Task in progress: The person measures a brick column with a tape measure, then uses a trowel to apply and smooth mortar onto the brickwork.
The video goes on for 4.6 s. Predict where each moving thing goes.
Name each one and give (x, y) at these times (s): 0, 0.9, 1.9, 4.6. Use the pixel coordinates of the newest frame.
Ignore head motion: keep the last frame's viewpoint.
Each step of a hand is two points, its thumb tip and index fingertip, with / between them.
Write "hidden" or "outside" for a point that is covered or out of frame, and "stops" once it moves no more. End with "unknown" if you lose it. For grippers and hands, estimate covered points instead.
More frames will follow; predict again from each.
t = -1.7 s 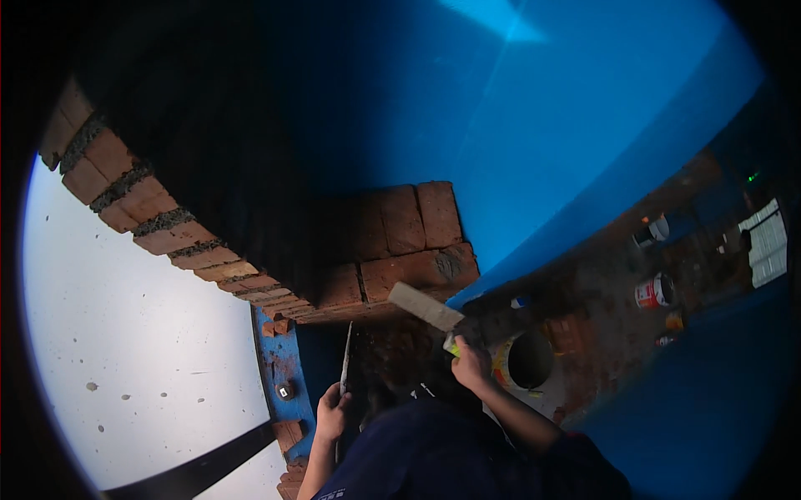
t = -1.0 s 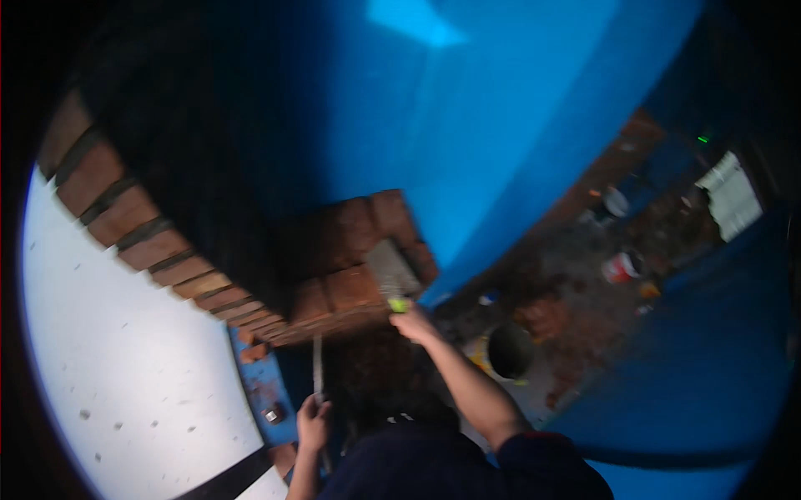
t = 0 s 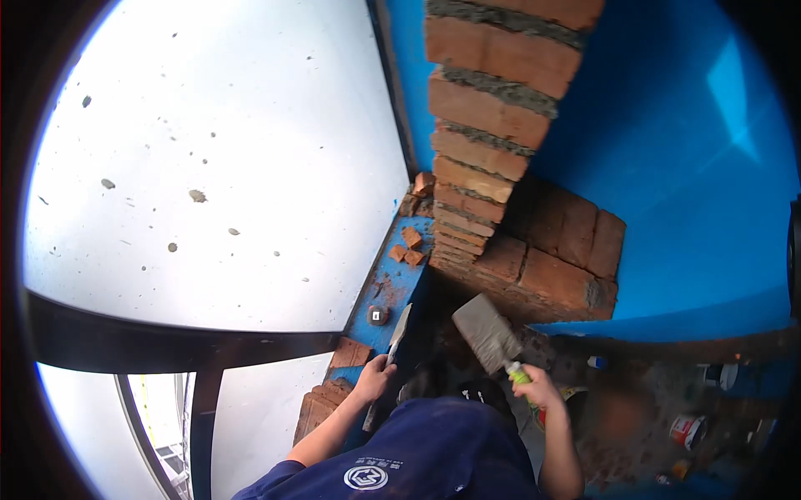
wide trowel with green handle: (492, 341) (412, 278) stops
narrow steel brick cleaver: (394, 344) (391, 243) hidden hidden
left hand: (396, 365)/(396, 362) (389, 254)/(393, 245) (516, 416)/(514, 412) (700, 402)/(698, 405)
right hand: (516, 386)/(514, 376) (488, 389)/(486, 388) outside/(503, 499) (707, 410)/(706, 412)

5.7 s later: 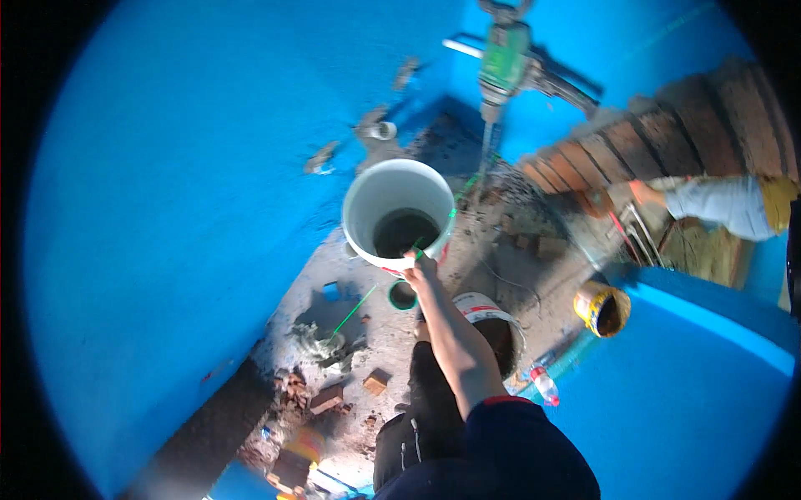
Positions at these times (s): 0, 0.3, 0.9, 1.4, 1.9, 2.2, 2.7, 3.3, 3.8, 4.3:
white bucket with teal label and red handle: (399, 219) (326, 340) outside outside outside outside outside outside outside outside
left hand: (359, 467)/(361, 467) (380, 490)/(383, 488) outside outside outside outside outside outside outside outside
right hand: (409, 250)/(411, 254) (364, 373)/(370, 371) outside outside outside outside outside outside outside outside

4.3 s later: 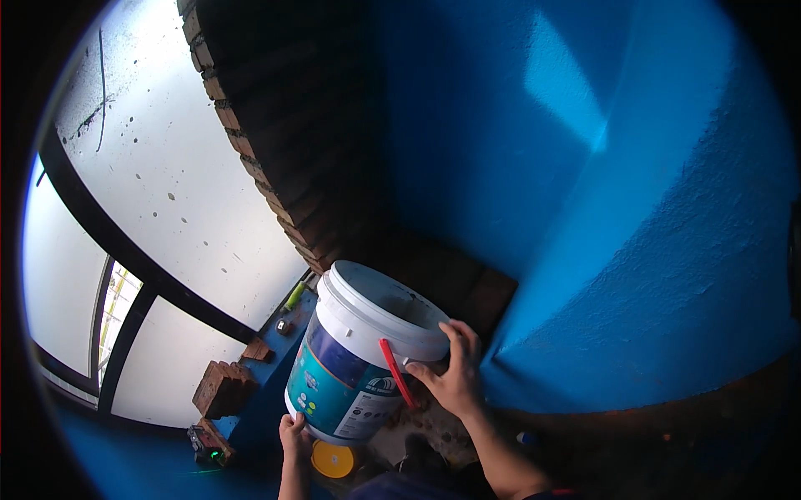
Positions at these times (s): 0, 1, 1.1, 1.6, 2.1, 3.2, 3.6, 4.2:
white bucket with teal label and red handle: (360, 355) (321, 380) (330, 373) (335, 375) (317, 382) (333, 372) (303, 387) (368, 344)
left hand: (299, 412)/(299, 416) (257, 443)/(260, 450) (267, 441)/(268, 447) (278, 444)/(281, 446) (252, 445)/(253, 446) (260, 423)/(263, 418) (246, 453)/(247, 448) (292, 462)/(298, 428)
right hand: (415, 361)/(450, 329) (345, 321)/(356, 309) (343, 312)/(355, 299) (334, 342)/(349, 323) (332, 362)/(344, 346) (369, 366)/(385, 345) (331, 373)/(341, 351) (410, 248)/(410, 257)

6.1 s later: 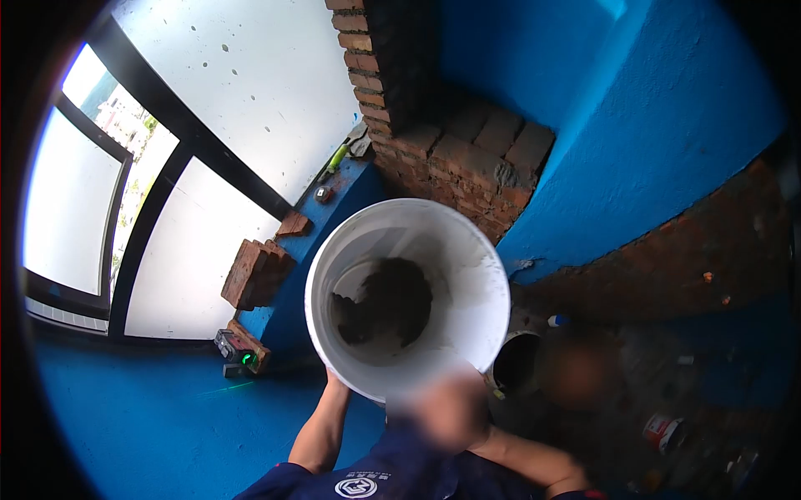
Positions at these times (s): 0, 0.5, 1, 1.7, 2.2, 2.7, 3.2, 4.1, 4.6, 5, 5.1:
white bucket with teal label and red handle: (405, 300) (379, 289) (375, 294) (472, 87) (474, 53) (417, 208) (626, 451) (612, 459) (603, 444) (589, 447) (589, 447)
right hand: (429, 402)/(427, 393) (411, 381)/(415, 379) (404, 374)/(408, 373) (539, 143)/(528, 133) (528, 118)/(533, 119) (459, 264)/(486, 241) (551, 460)/(571, 463) (589, 465)/(595, 466) (573, 455)/(575, 455) (539, 438)/(538, 438) (533, 431)/(533, 432)

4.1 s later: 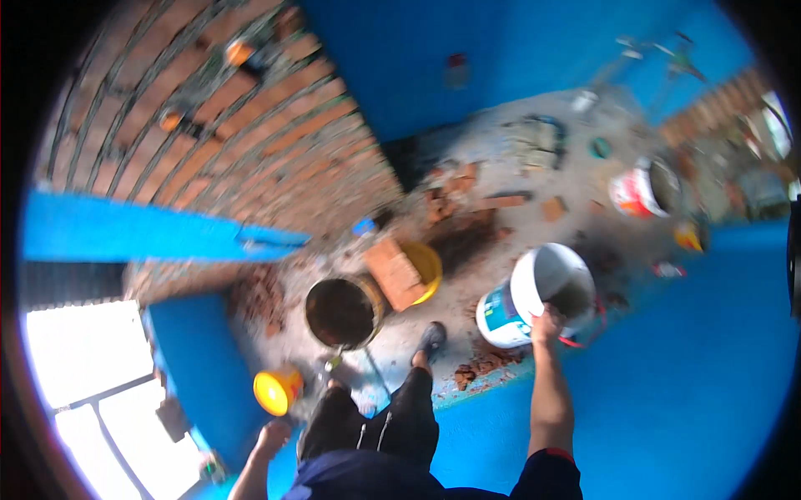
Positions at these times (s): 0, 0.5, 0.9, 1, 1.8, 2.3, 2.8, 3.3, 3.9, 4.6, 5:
wide trowel with green handle: (135, 324) (135, 324) (135, 324) (135, 324) (139, 311) (130, 348) (252, 365) (372, 305) (375, 303) (363, 311) (347, 314)
white bucket with teal label and red handle: (536, 295) (518, 281) (504, 300) stops
left hand: (287, 430)/(289, 432) (303, 460)/(302, 462) (294, 443)/(296, 449) (286, 439)/(292, 446) (150, 323)/(142, 324) (137, 355)/(139, 358) (279, 410)/(263, 395) (314, 406)/(305, 399) (291, 399)/(285, 391) (298, 397)/(290, 388) (293, 398)/(283, 395)
right hand: (533, 313)/(545, 307) (511, 314)/(516, 310) (443, 339)/(442, 340) (419, 344)/(419, 345) (307, 401)/(306, 400) (291, 395)/(295, 397) (271, 388)/(277, 392) (381, 317)/(396, 312) (372, 309)/(386, 307) (370, 317)/(375, 326) (369, 328)/(373, 333)

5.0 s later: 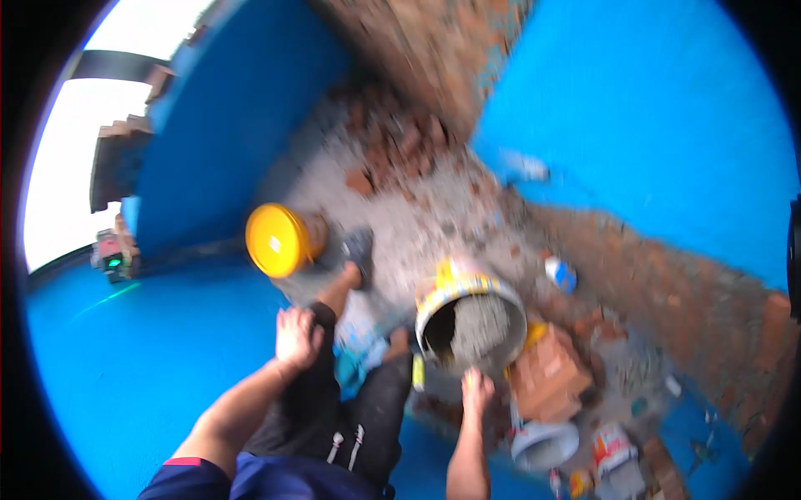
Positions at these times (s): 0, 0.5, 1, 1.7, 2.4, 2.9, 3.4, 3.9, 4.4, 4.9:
wide trowel with green handle: (478, 335) (410, 313) hidden (497, 406) (491, 328) (488, 329) (474, 327) (495, 320) (496, 339) (468, 409)
left hand: (321, 332)/(310, 312) (276, 280)/(268, 272) (235, 251)/(235, 251) (269, 260)/(273, 254) (280, 279)/(296, 265) (406, 281)/(412, 268) (481, 280)/(479, 273) (481, 279)/(478, 272) (425, 261)/(422, 243) (255, 225)/(245, 214)
right hand: (477, 370)/(473, 375) (425, 383)/(402, 400) outside (450, 382)/(456, 386) (465, 328)/(464, 331) (457, 332)/(458, 341) (450, 322)/(447, 331) (467, 312)/(462, 322) (467, 354)/(457, 358) (446, 425)/(429, 434)

